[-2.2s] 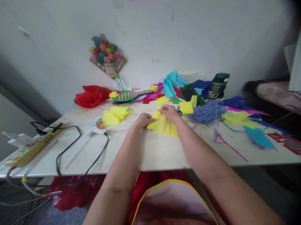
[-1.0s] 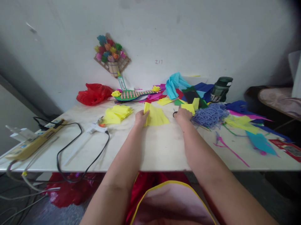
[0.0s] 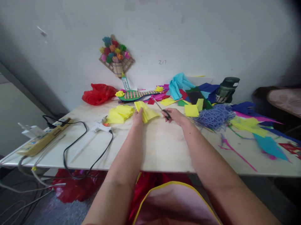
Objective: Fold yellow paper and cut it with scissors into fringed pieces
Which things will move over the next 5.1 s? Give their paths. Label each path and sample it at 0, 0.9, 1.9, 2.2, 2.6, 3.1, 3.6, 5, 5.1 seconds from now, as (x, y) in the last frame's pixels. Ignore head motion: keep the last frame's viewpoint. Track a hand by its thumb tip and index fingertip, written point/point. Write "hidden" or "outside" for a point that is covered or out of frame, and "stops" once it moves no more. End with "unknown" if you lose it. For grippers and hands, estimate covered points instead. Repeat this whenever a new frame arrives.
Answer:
black-handled scissors: (163, 111) (160, 119) (157, 119) stops
left hand: (142, 107)/(144, 108) (136, 109)/(136, 107) (138, 109)/(138, 107) (138, 109)/(139, 107) (138, 109)/(138, 107) (138, 109)/(137, 107) (138, 109)/(137, 107) (139, 109)/(139, 109) (139, 109)/(140, 109)
right hand: (162, 113)/(162, 113) (162, 122)/(163, 124) (156, 121)/(159, 124) (154, 121)/(157, 123) stops

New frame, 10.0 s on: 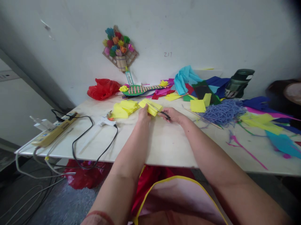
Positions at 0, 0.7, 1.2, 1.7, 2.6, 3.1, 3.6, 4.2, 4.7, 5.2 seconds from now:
left hand: (147, 104)/(146, 102) (147, 104)/(147, 103) (149, 105)/(149, 104) (151, 104)/(150, 103) (152, 104)/(151, 103) (151, 104)/(151, 104) (150, 104)/(148, 103) (150, 104)/(149, 102) (153, 104)/(154, 103) (154, 104)/(154, 102)
right hand: (158, 115)/(161, 116) (158, 114)/(161, 116) (159, 113)/(162, 115) (160, 113)/(163, 115) (160, 112)/(164, 115) (159, 113)/(163, 114) (158, 114)/(163, 109) (159, 115)/(158, 108) (160, 111)/(163, 116) (160, 111)/(162, 115)

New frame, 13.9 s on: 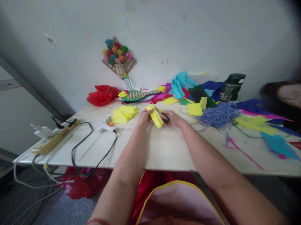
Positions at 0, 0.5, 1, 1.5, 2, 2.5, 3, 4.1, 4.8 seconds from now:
black-handled scissors: (162, 114) (161, 115) (161, 114) (162, 114) (162, 114) (161, 114) (161, 114) (161, 113) (170, 107)
right hand: (159, 114)/(162, 119) (159, 114)/(162, 118) (159, 115)/(162, 118) (159, 114)/(162, 119) (160, 113)/(162, 118) (158, 115)/(161, 117) (159, 114)/(162, 118) (159, 113)/(161, 116) (167, 109)/(169, 109)

